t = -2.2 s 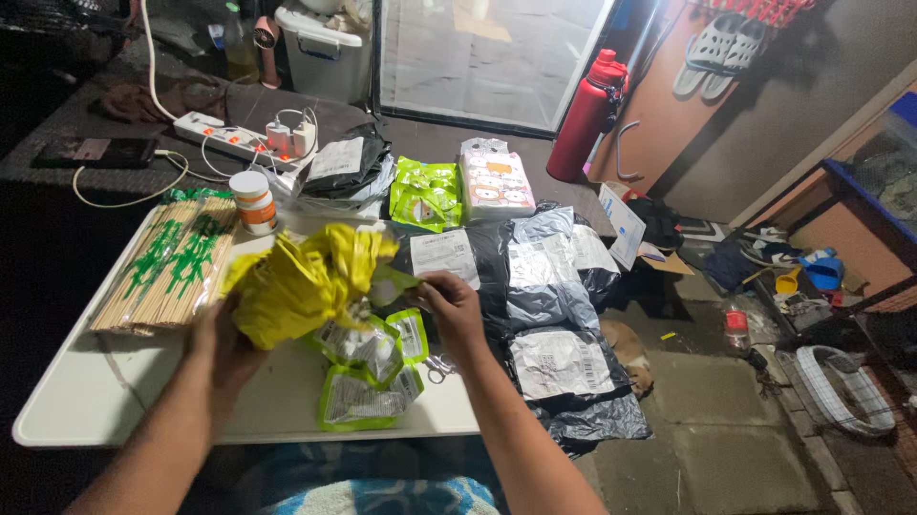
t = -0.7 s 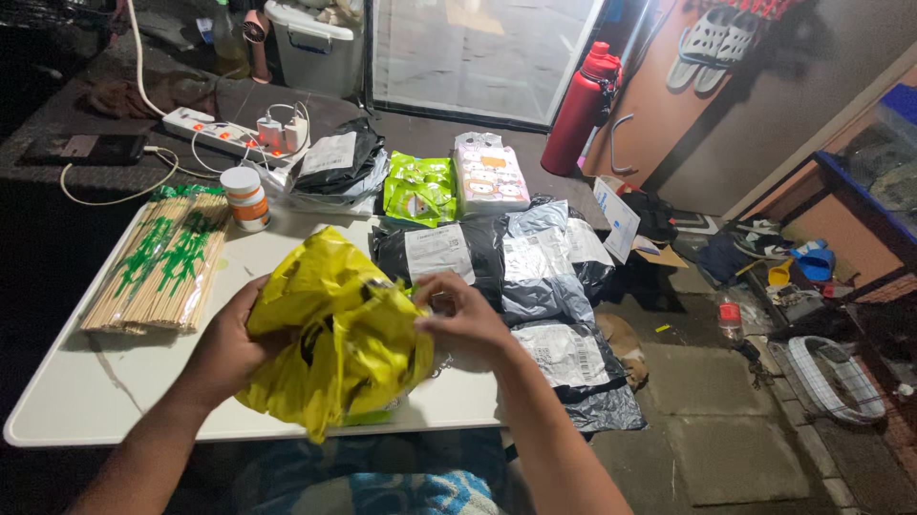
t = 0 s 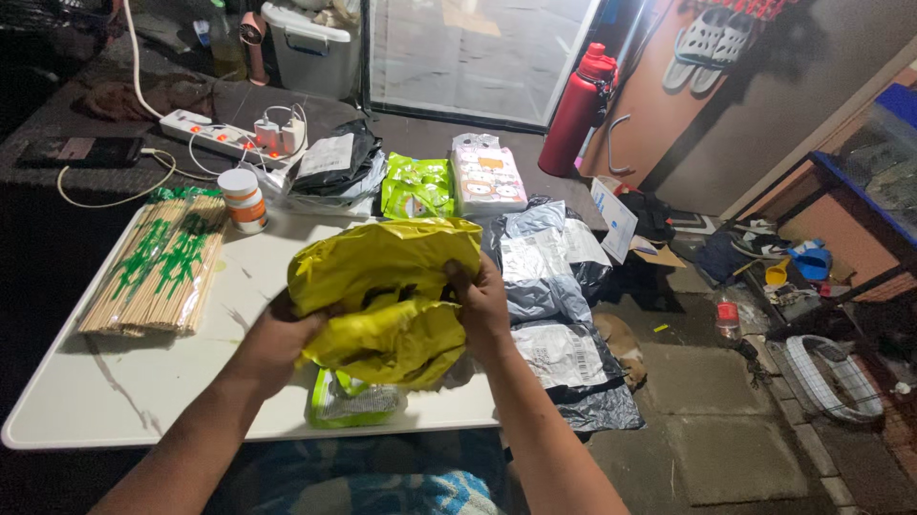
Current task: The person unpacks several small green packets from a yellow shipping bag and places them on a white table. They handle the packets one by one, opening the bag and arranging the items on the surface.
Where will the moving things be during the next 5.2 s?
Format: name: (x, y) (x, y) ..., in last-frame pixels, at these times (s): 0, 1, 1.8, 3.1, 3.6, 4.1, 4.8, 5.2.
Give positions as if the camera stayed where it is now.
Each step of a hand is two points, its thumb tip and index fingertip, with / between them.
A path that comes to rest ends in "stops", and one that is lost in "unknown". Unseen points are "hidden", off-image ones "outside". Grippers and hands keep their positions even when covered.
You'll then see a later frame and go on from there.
yellow plastic shipping bag: (384, 300) (383, 303) (379, 314) (356, 348) (368, 293) (365, 273) (336, 87) (347, 156)
left hand: (336, 311)/(341, 284) (315, 327)/(335, 301) (315, 327)/(335, 303) (292, 281)/(289, 250) (359, 314)/(363, 291) (342, 291)/(331, 253) (317, 109)/(307, 90) (336, 187)/(327, 177)
right hand: (449, 262)/(442, 251) (447, 320)/(442, 283) (450, 317)/(441, 299) (441, 383)/(415, 326) (404, 366)/(400, 301) (373, 326)/(390, 266) (341, 123)/(361, 93) (343, 187)/(364, 180)

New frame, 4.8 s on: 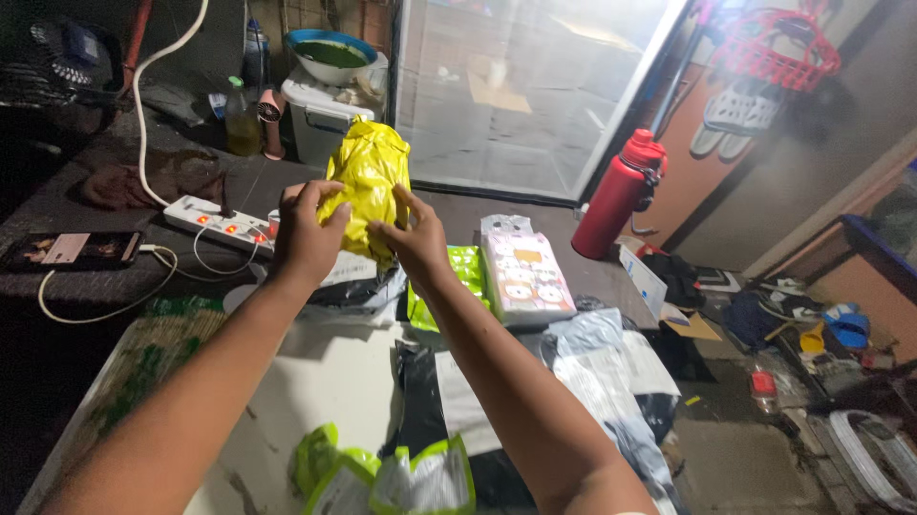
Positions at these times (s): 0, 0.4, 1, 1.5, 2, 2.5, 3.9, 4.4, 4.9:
yellow plastic shipping bag: (367, 186) (368, 240) (356, 236) stops
small green packet with silver back: (424, 479) (424, 479) (424, 479) (424, 479) (424, 479) (453, 492) outside outside outside
left hand: (344, 209)/(334, 189) (354, 273)/(344, 261) (340, 259)/(322, 239) (326, 305)/(282, 262) (379, 477)/(369, 429) (425, 483)/(411, 448) (425, 509)/(418, 504) (391, 486)/(412, 492) (394, 486)/(413, 485)
right hand: (371, 226)/(394, 188) (363, 278)/(386, 266) (355, 272)/(383, 243) (378, 295)/(404, 261) (459, 447)/(467, 406) (486, 488)/(482, 448) (494, 514)/(476, 510) (508, 508)/(484, 509) (503, 494)/(482, 495)

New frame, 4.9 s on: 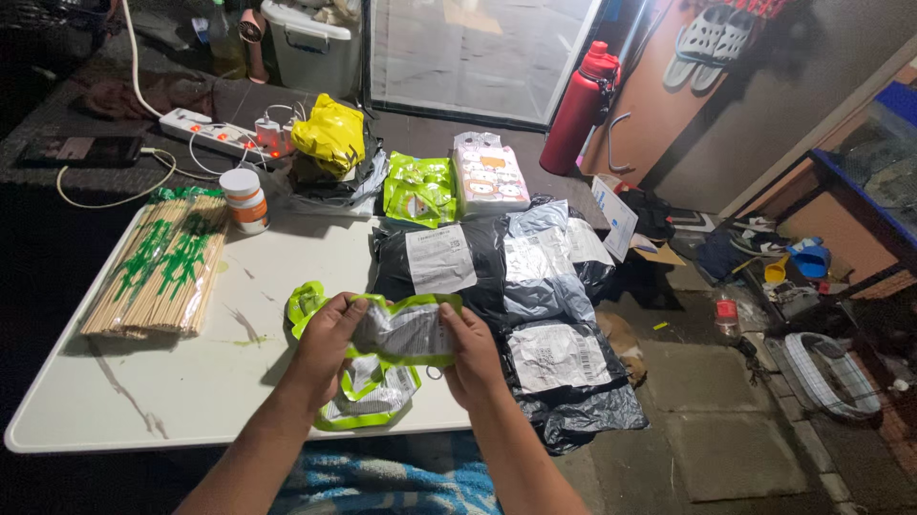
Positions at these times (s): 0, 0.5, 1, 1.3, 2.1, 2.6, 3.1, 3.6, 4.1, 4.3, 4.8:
left hand: (365, 301)/(380, 303) (381, 335)/(379, 318) (369, 307)/(371, 311) (358, 301)/(359, 318) (377, 300)/(387, 291) (404, 327)/(410, 312) (399, 325)/(392, 307) (390, 324)/(390, 310) (391, 320)/(392, 307) (392, 324)/(392, 312) (396, 332)/(396, 319)
right hand: (449, 308)/(433, 310) (460, 311)/(434, 302) (446, 315)/(429, 314) (446, 320)/(422, 317) (419, 325)/(414, 318) (432, 318)/(423, 314) (443, 313)/(440, 317) (454, 310)/(441, 306) (441, 309)/(442, 312) (442, 310)/(443, 311) (437, 331)/(437, 328)

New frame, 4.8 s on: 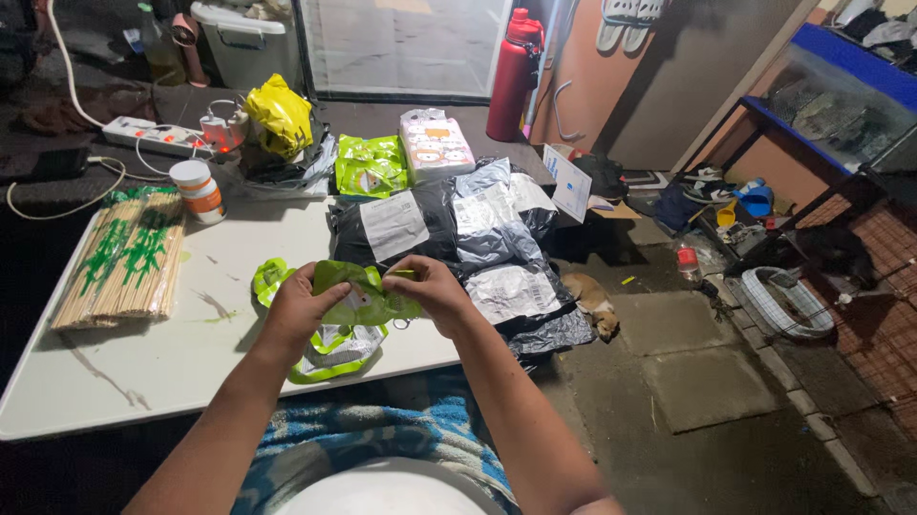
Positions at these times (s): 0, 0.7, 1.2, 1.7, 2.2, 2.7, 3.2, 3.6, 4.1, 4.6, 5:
small green packet with silver back: (365, 293) (368, 288) (360, 292) (354, 274) (365, 173) (369, 155) stops
left hand: (350, 287)/(350, 276) (347, 278)/(352, 269) (336, 268)/(338, 276) (321, 251)/(322, 253) (338, 180)/(344, 171) (345, 173)/(340, 151) (344, 161)/(333, 137) (341, 152)/(344, 144) (308, 220)/(308, 200) (302, 309)/(286, 272) (303, 301)/(286, 264)
right hand: (387, 280)/(388, 278) (406, 249)/(398, 260) (395, 255)/(397, 267) (402, 242)/(402, 243) (402, 174)/(406, 166) (400, 156)/(403, 151) (398, 149)/(397, 143) (399, 154)/(394, 143) (393, 201)/(396, 186) (358, 310)/(362, 293) (347, 311)/(344, 289)

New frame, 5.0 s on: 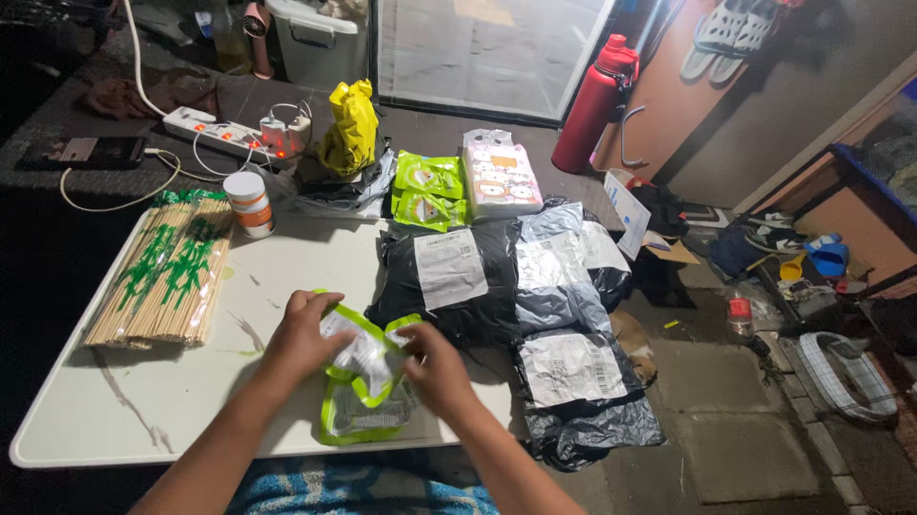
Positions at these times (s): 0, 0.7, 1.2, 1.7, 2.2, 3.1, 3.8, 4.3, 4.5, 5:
small green packet with silver back: (360, 351) (394, 312) (412, 326) (423, 336) (412, 331) (420, 312) (407, 317) (411, 315) (431, 325) (419, 337)
left hand: (351, 338)/(339, 296) (371, 299)/(375, 279) (395, 304)/(401, 304) (399, 305)/(416, 311) (385, 300)/(398, 305) (428, 325)/(430, 312) (436, 329)/(433, 321) (429, 331)/(428, 319) (397, 299)/(372, 278) (421, 312)/(418, 312)
right hand: (399, 361)/(397, 335) (447, 354)/(439, 320) (456, 323)/(448, 315) (471, 309)/(458, 310) (472, 312)/(458, 320) (466, 315)/(451, 311) (449, 327)/(437, 325) (453, 323)/(446, 318) (466, 314)/(465, 304) (452, 313)/(449, 309)

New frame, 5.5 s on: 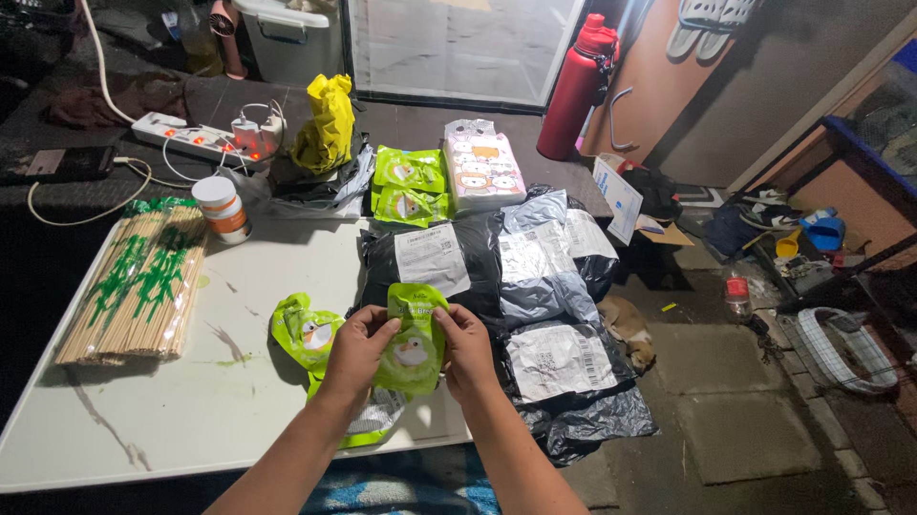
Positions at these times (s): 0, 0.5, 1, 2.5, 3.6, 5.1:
small green packet with silver back: (411, 339) (414, 343) (417, 341) (397, 344) (401, 356) (418, 332)
left hand: (398, 321)/(401, 320) (395, 326)/(398, 327) (399, 325)/(402, 321) (369, 317)/(372, 320) (397, 353)/(393, 338) (407, 359)/(388, 312)
right hand: (441, 311)/(433, 315) (444, 309)/(433, 313) (445, 302)/(434, 301) (434, 319)/(422, 320) (418, 354)/(418, 345) (469, 321)/(448, 318)

